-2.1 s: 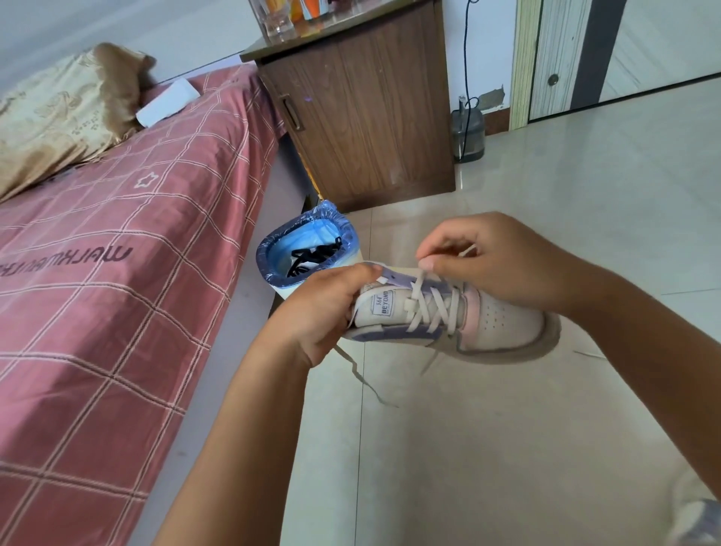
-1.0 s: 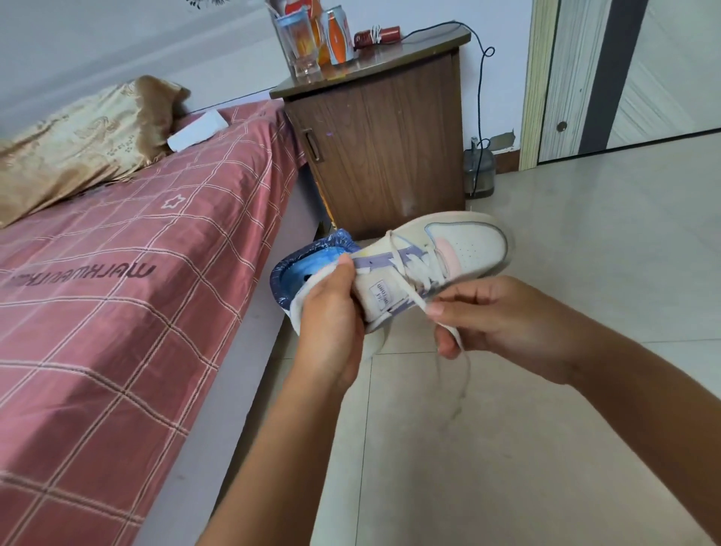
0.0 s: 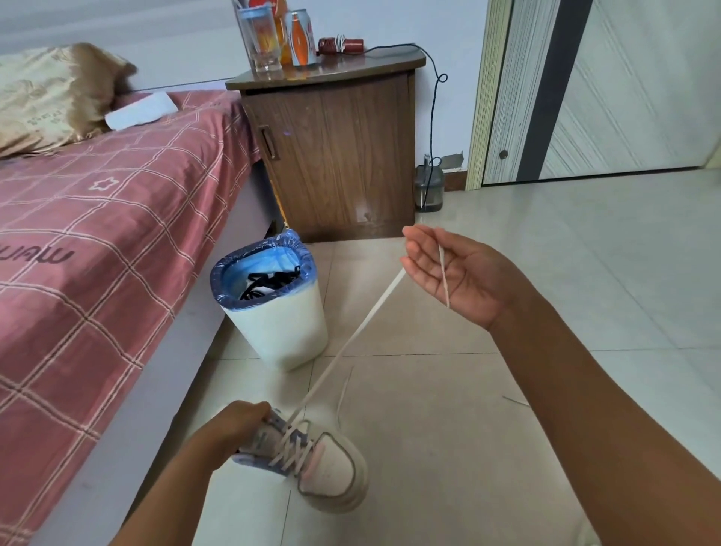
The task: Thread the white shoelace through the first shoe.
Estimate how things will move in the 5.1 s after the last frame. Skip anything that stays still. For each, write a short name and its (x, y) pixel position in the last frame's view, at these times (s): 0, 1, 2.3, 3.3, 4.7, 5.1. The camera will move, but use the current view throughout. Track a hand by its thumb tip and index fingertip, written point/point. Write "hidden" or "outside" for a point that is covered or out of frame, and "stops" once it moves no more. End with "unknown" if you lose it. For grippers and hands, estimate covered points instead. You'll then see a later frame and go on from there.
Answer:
white and purple sneaker: (299, 456) (374, 377) (343, 351) (336, 314) (316, 271) (316, 266)
white shoelace: (360, 329) (349, 335) (336, 314) (327, 304) (317, 299) (329, 317)
left hand: (274, 414)/(277, 429) (326, 316)/(328, 329) (310, 313)/(321, 320) (310, 309)/(317, 304) (279, 298)/(289, 285) (275, 301)/(285, 286)
right hand: (430, 231)/(411, 229) (344, 321)/(343, 293) (329, 352)/(324, 285) (349, 311)/(351, 317) (317, 311)/(323, 313) (346, 350)/(352, 359)

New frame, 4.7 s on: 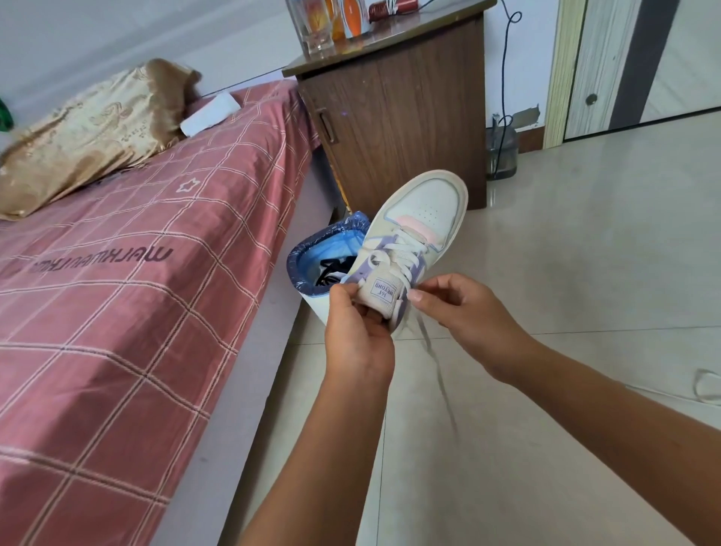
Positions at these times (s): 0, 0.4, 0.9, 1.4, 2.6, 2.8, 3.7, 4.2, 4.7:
white and purple sneaker: (402, 250) (401, 244) (411, 288) (395, 468) (409, 474) (409, 484) stops
white shoelace: (406, 279) (421, 298) (419, 309) (422, 457) (463, 462) (456, 465) (423, 460) (424, 461) (429, 451)
left hand: (365, 281)/(374, 267) (362, 285)/(369, 268) (386, 329)/(396, 306) (386, 497)/(385, 476) (420, 499)/(415, 504) (416, 475)/(409, 497) (426, 483)/(425, 487) (421, 481)/(423, 481) (403, 481)/(418, 480)
right hand: (407, 292)/(412, 295) (443, 334)/(451, 343) (422, 316)/(428, 335) (457, 451)/(457, 440) (566, 448)/(565, 457) (501, 469)/(503, 464) (429, 474)/(426, 466) (431, 482)/(428, 471) (422, 476)/(434, 463)

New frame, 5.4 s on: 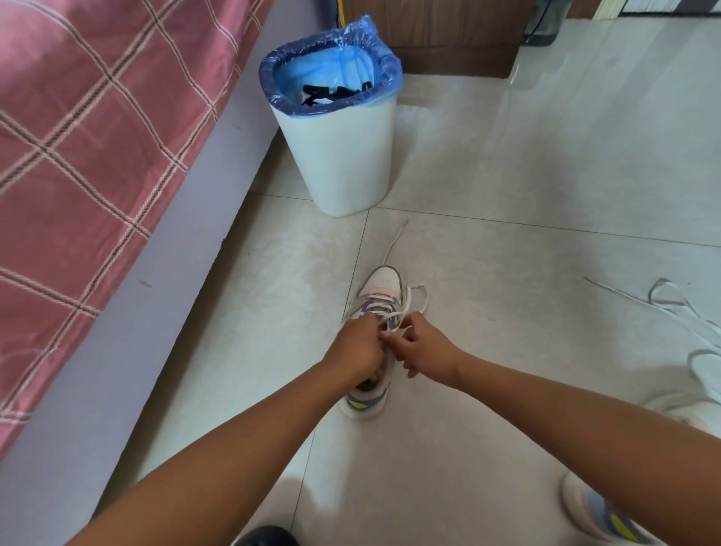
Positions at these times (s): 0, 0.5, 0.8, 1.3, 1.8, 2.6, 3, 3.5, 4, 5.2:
white and purple sneaker: (375, 332) (373, 338) (372, 339) (371, 341) (380, 338) (380, 338) (381, 335) (382, 333) (405, 351) (440, 342)
white shoelace: (394, 312) (375, 344) (377, 347) (375, 333) (372, 345) (383, 318) (384, 316) (385, 313) (400, 332) (372, 346)
left hand: (371, 335)/(377, 335) (333, 360)/(339, 371) (352, 400)/(356, 418) (326, 335)/(334, 363) (318, 374)/(303, 409) (376, 349)/(367, 355) (379, 337)/(373, 342) (386, 346)/(381, 349) (389, 340)/(378, 344) (319, 366)/(314, 375)
right hand: (378, 332)/(396, 329) (380, 334)/(396, 314) (404, 323)/(407, 317) (387, 356)/(408, 331) (382, 353)/(412, 344) (400, 317)/(399, 327) (412, 322)/(409, 327) (397, 342)/(413, 338) (427, 355)/(438, 355) (415, 316)/(413, 313)

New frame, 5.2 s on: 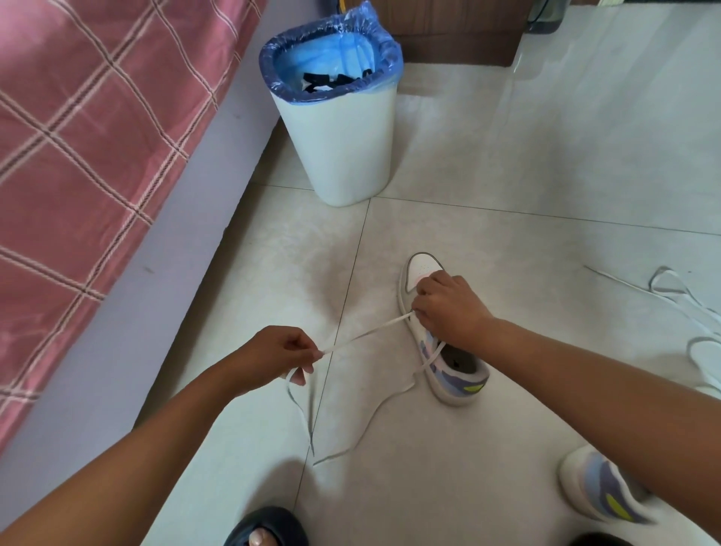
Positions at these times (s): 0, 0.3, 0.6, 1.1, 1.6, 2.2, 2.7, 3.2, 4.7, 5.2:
white shoelace: (372, 332) (375, 334) (379, 324) (403, 290) (424, 306) (428, 309) (431, 305) (446, 331) (436, 308) (434, 307)
left hand: (319, 352)/(314, 361) (348, 313)/(352, 327) (386, 315)/(391, 330) (316, 348)/(323, 365) (361, 349)/(367, 357) (423, 310)/(422, 309) (439, 316)/(434, 316) (425, 338)/(422, 360) (429, 297)/(434, 303) (422, 291)/(420, 302)
right hand: (414, 303)/(413, 301) (401, 317)/(405, 315) (397, 312)/(400, 311) (442, 262)/(434, 272) (424, 281)/(421, 276) (439, 320)/(435, 315) (441, 314)/(436, 312) (541, 407)/(532, 413) (451, 353)/(454, 354) (445, 353)/(451, 356)

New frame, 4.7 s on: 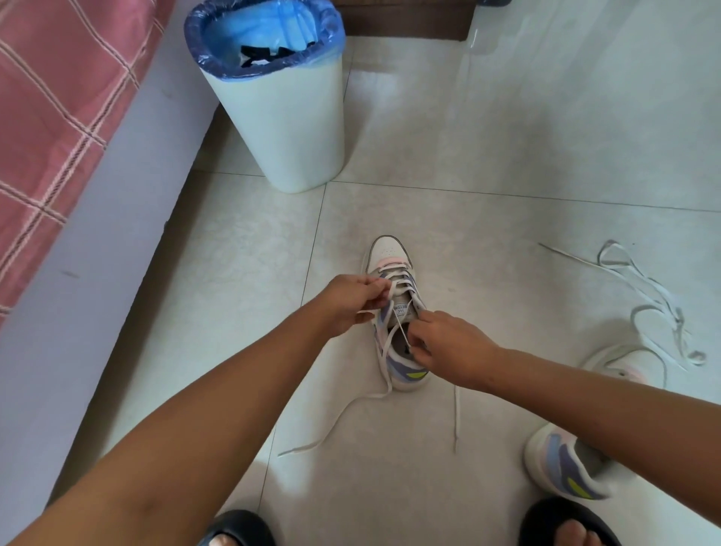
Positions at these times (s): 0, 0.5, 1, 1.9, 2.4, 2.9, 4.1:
white shoelace: (394, 295) (392, 293) (390, 294) (396, 333) (398, 337) (397, 334) (373, 298)
left hand: (387, 284)/(392, 290) (380, 278)/(378, 290) (361, 283)/(361, 296) (385, 325)/(372, 344) (399, 348)/(409, 372) (370, 339)/(371, 368) (307, 278)/(313, 304)
right hand: (410, 339)/(414, 340) (404, 340)/(411, 342) (406, 338)/(411, 338) (410, 382)/(420, 389) (409, 338)/(407, 360) (420, 319)/(419, 332) (417, 306)/(417, 289)

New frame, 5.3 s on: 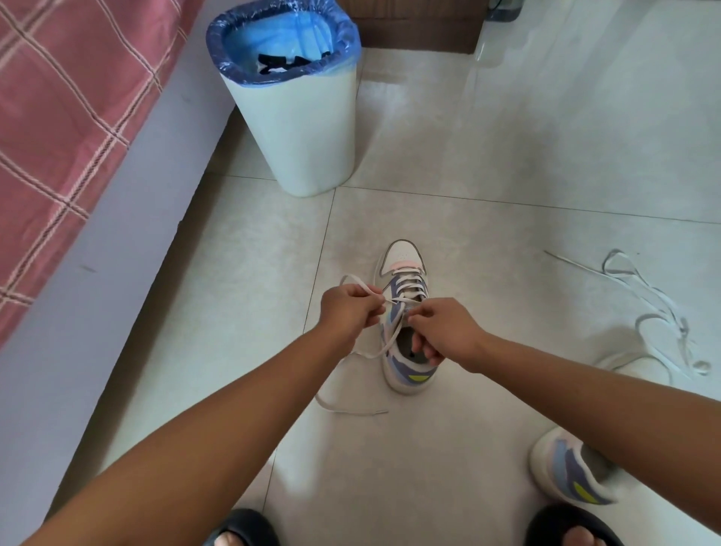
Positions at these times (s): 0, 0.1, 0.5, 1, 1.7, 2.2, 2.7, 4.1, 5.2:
white shoelace: (394, 299) (396, 299) (398, 300) (401, 295) (403, 300) (412, 356) (411, 322) (411, 303) (411, 303)
left hand: (381, 299)/(382, 295) (382, 300)/(384, 296) (379, 306)/(383, 305) (389, 305)/(393, 306) (403, 324)/(395, 335) (401, 319)/(385, 319) (400, 304)/(394, 297) (396, 295)/(390, 297) (396, 300)/(388, 301)
right hand: (413, 316)/(404, 324) (410, 315)/(400, 322) (408, 317)/(399, 323) (405, 317)/(400, 324) (413, 322)/(415, 329) outside (416, 411)/(412, 395) (419, 309)/(419, 298) (404, 326)/(411, 336)

